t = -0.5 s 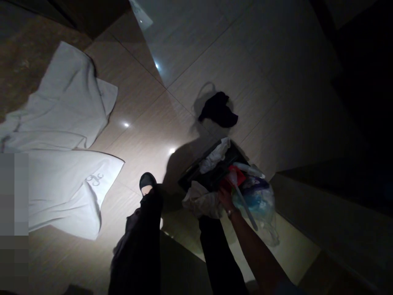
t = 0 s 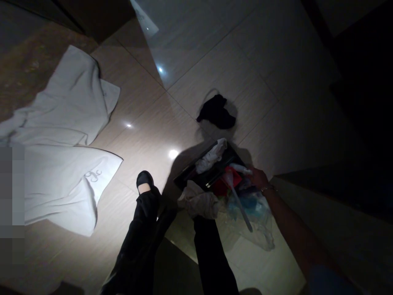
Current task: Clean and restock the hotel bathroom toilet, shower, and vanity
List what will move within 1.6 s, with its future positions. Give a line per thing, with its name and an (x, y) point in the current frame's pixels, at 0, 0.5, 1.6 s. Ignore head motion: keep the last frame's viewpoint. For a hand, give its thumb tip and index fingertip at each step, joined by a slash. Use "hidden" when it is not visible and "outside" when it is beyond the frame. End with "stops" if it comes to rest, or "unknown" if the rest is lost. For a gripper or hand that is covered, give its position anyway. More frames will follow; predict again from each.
white scrub brush: (241, 169) (237, 155) (216, 152)
white cleaning cloth: (211, 156) (211, 156) (194, 168)
right hand: (249, 174)/(248, 168) (260, 171)/(247, 166) (221, 163)/(222, 158)

